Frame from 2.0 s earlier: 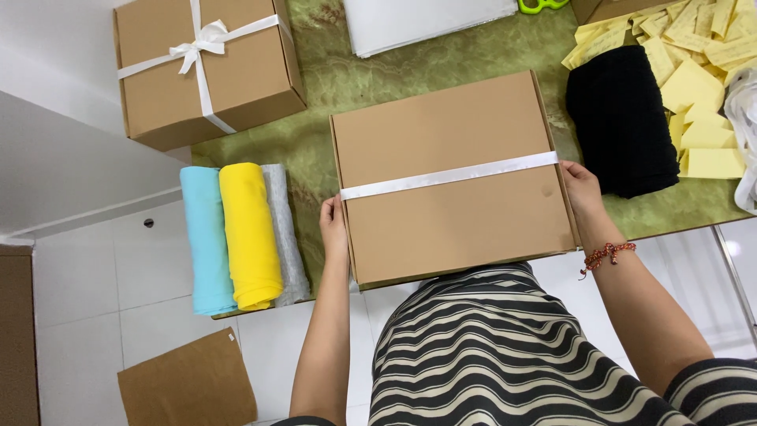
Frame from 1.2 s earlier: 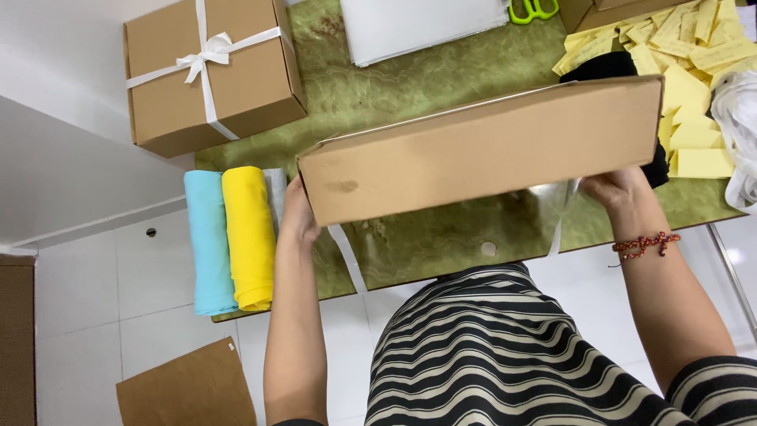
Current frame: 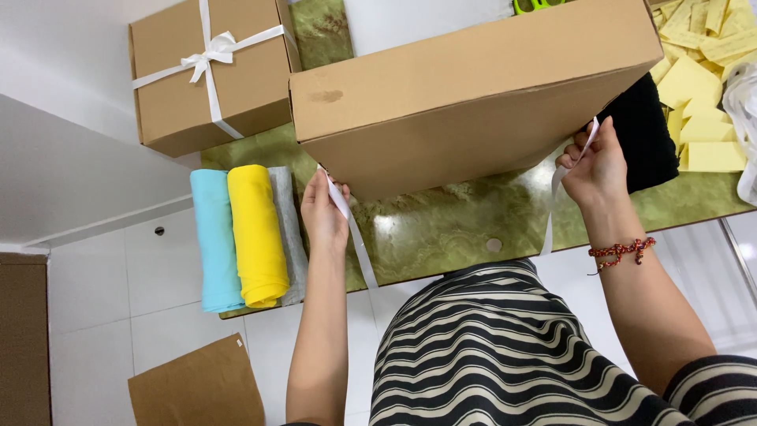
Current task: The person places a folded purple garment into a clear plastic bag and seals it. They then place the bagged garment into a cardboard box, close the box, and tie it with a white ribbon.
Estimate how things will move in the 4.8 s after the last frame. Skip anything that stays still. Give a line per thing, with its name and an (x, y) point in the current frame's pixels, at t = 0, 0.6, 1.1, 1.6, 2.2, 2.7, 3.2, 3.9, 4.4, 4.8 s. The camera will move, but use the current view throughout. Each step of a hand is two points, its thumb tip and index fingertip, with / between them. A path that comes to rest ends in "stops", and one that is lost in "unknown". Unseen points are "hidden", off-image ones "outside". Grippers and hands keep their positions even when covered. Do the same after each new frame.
plain brown cardboard box: (471, 101) (471, 101) (471, 101) (470, 113) (481, 112) stops
long white ribbon: (561, 178) (416, 214) (464, 188) (482, 174) (484, 178) (483, 180) (480, 214) (477, 201) (466, 199) (469, 199)
left hand: (320, 174)/(324, 176) (410, 205)/(409, 197) (456, 187)/(458, 184) (481, 166)/(476, 170) (490, 174)/(482, 163) (491, 173)/(490, 170) (477, 194)/(481, 192) (482, 217)/(476, 191) (452, 204)/(461, 199) (444, 230)/(454, 218)
right hand: (607, 115)/(590, 128) (521, 172)/(504, 169) (467, 175)/(468, 188) (478, 164)/(482, 175) (475, 175)/(474, 182) (492, 194)/(493, 192) (444, 191)/(446, 184) (484, 200)/(484, 196) (471, 199)/(482, 190) (474, 193)/(481, 196)

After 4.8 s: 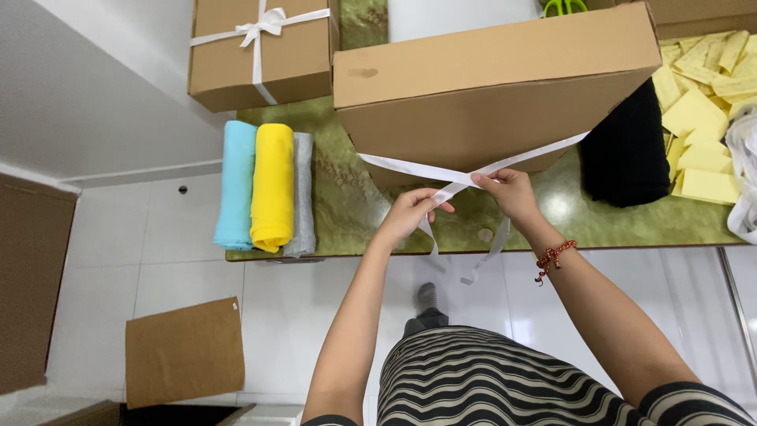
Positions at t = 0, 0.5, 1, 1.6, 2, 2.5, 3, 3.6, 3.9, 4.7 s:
long white ribbon: (466, 180) (467, 175) (452, 170) (472, 164) (454, 165) (481, 159) (478, 156) (474, 147) stops
left hand: (438, 200)/(449, 193) (458, 24)/(480, 25) outside (472, 156)/(472, 131) (440, 175)/(428, 168) (491, 142)/(470, 145) (501, 73)/(466, 74) (500, 59)/(476, 60) (495, 49)/(467, 50) (518, 107)/(491, 21)
right hand: (472, 177)/(479, 182) (473, 177)/(490, 193) (476, 172)/(484, 187) (482, 167)/(487, 175) (482, 168)/(486, 176) (487, 167)/(487, 172) (482, 172)/(479, 182) (468, 163)/(466, 168) (465, 165)/(463, 169) (461, 168)/(467, 177)

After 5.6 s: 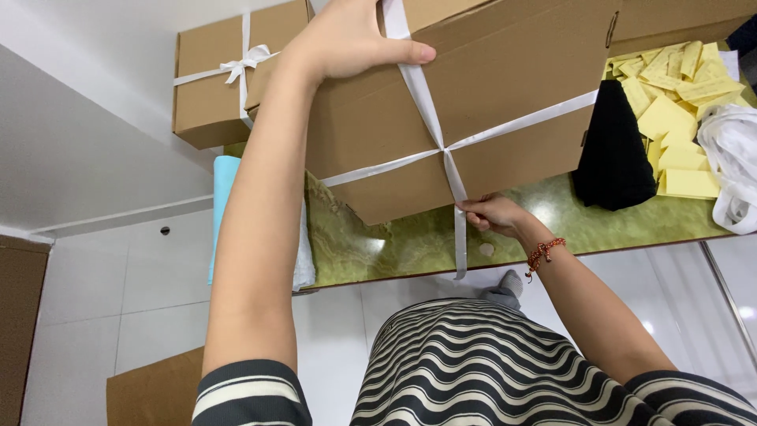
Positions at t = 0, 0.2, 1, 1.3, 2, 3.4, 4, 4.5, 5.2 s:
plain brown cardboard box: (444, 101) (436, 109) (433, 145) (435, 169) (435, 152) (445, 144) stops
long white ribbon: (446, 149) (431, 158) (397, 171) (432, 104) (435, 137) (443, 139) stops
left hand: (431, 54)/(386, 21) (398, 59)/(378, 6) (402, 192)/(411, 90) (418, 207)/(422, 137) (439, 208)/(452, 197) (449, 207)/(456, 197) (448, 197)/(453, 196) (447, 191)/(452, 191) (448, 197)/(448, 187)
right hand: (456, 205)/(467, 215) (470, 206)/(454, 203) (468, 65)/(460, 57) outside (465, 165)/(461, 151) (459, 143)/(459, 140) (412, 94)/(419, 99) (425, 45)/(437, 46) (448, 179)/(462, 178)

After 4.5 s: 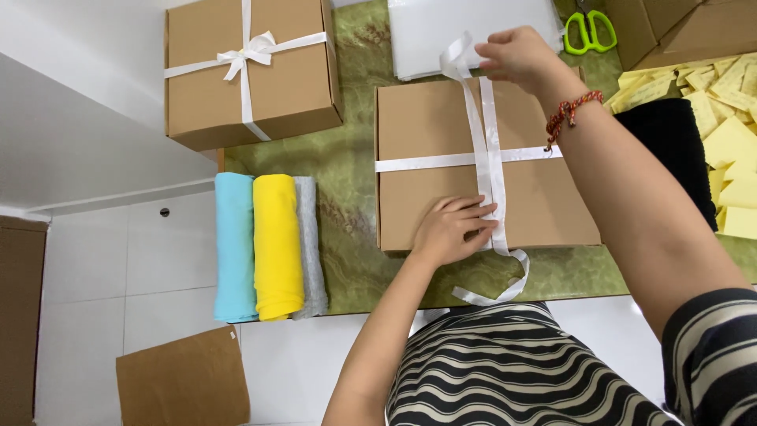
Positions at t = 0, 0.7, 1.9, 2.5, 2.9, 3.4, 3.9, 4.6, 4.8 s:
long white ribbon: (488, 157) (487, 160) (485, 160) (492, 162) (510, 170) (512, 151) (481, 156) (494, 154) (496, 153)
left hand: (491, 227)/(495, 226) (488, 230)/(489, 217) (374, 176)/(371, 171) (487, 175)/(486, 185) (520, 138)/(518, 135) (557, 27)/(546, 8) (456, 122)/(459, 117) (491, 172)/(492, 163) (494, 160)/(490, 168)
right hand: (474, 46)/(485, 43) (488, 205)/(502, 203) (484, 217)/(502, 212) (488, 205)/(490, 208) (506, 229)/(499, 233) (534, 162)/(526, 158) (510, 96)/(506, 107) (497, 127)/(500, 131) (497, 130)/(501, 135)

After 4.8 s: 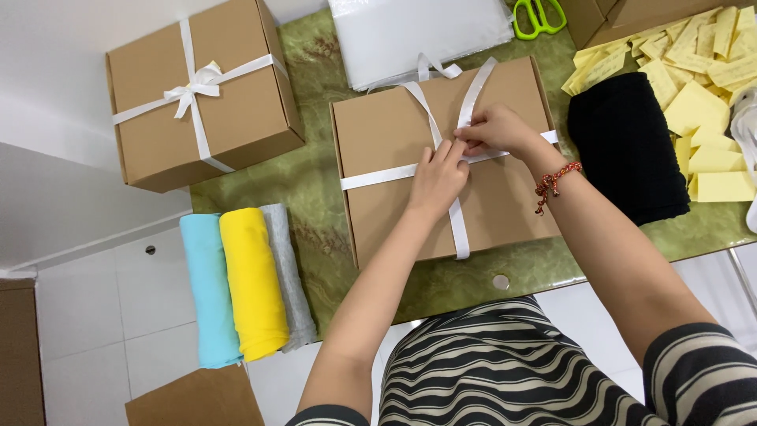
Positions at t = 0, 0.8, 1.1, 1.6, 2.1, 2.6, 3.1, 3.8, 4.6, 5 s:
long white ribbon: (461, 156) (466, 172) (454, 189) (453, 193) (456, 182) (453, 174) (447, 175) (447, 182) (452, 179) (470, 207)
left hand: (460, 164)/(457, 173) (483, 238)/(483, 223) (489, 227)/(479, 249) (485, 298)/(455, 218) (447, 250)/(446, 216) (450, 240)/(444, 215) (437, 188)/(426, 177) (425, 196)/(427, 199) (460, 235)/(442, 221) (426, 207)/(428, 207)
right hand: (459, 132)/(465, 136) (478, 186)/(475, 181) (474, 249)/(467, 214) (483, 274)/(479, 272) (488, 304)/(485, 306) (457, 218)/(451, 211) (455, 237)/(451, 247) (432, 193)/(430, 186) (435, 180)/(443, 154) (468, 205)/(456, 210)

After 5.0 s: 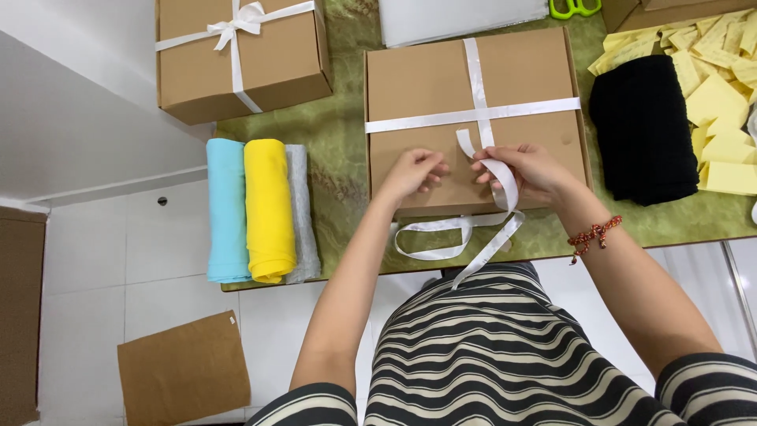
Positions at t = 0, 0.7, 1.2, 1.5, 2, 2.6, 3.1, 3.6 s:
long white ribbon: (487, 154) (475, 128) (470, 118) (468, 112) stops
left hand: (444, 155)/(445, 160) (444, 115)/(446, 109) (465, 65)/(463, 46) (474, 66)/(442, 34) outside/(464, 3) (464, 66)/(451, 78) (468, 58)/(454, 74) (472, 55)/(457, 72)
right hand: (486, 151)/(473, 157) (468, 145)/(461, 139) (472, 104)/(479, 80) (466, 41)/(465, 42) (459, 72)/(463, 84) outside (456, 182)/(477, 186) (452, 199)/(454, 195)

